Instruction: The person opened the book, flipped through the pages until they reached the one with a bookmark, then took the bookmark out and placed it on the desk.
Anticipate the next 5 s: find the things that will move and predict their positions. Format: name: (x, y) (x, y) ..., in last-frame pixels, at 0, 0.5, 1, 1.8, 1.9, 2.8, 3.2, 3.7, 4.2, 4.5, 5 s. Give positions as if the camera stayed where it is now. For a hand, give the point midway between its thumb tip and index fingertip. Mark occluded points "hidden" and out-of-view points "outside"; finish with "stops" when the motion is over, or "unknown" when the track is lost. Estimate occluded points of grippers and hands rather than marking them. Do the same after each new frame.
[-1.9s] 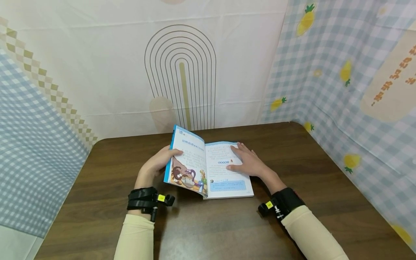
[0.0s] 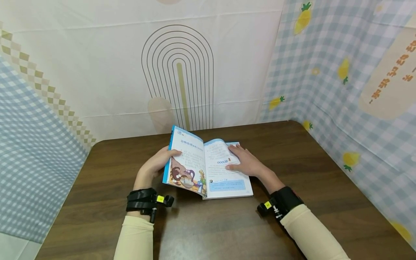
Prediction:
right hand: (229, 156) (229, 155) (228, 151) (234, 139) (234, 139) (230, 144) (227, 144) (225, 144) (222, 146) (220, 145) (215, 148)

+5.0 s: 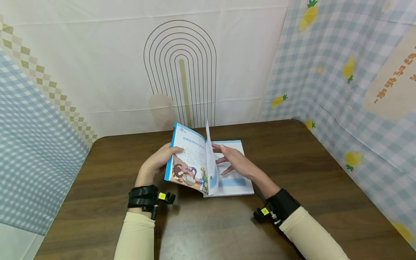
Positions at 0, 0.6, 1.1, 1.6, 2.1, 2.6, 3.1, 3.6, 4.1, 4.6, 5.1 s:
right hand: (217, 146) (212, 150) (210, 154) (206, 160) (205, 161) (205, 162) (204, 163) (205, 163) (205, 162) (209, 156) (213, 153)

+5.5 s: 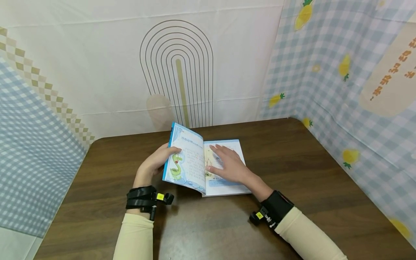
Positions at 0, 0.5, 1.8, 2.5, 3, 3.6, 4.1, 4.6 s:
cream paper bookmark: (210, 162) (210, 163) (212, 163) hidden hidden (220, 160) stops
right hand: (210, 156) (210, 162) (213, 166) unknown

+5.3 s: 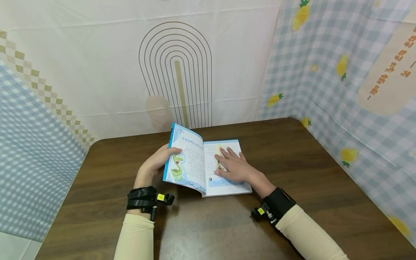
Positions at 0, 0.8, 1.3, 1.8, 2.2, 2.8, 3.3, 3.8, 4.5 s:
cream paper bookmark: (223, 159) (226, 158) (227, 158) (227, 156) (228, 155) (230, 155) (231, 155) (237, 154) (245, 153)

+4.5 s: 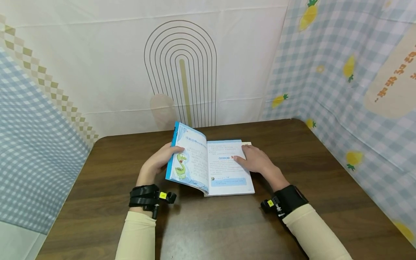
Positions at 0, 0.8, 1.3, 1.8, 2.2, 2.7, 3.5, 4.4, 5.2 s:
blue illustrated children's book: (208, 165) (208, 164) (224, 164) stops
left hand: (187, 146) (186, 145) (176, 127) (174, 127) (177, 128) (181, 133) (181, 133) unknown
right hand: (240, 151) (241, 149) (242, 138) (244, 132) (244, 131) unknown

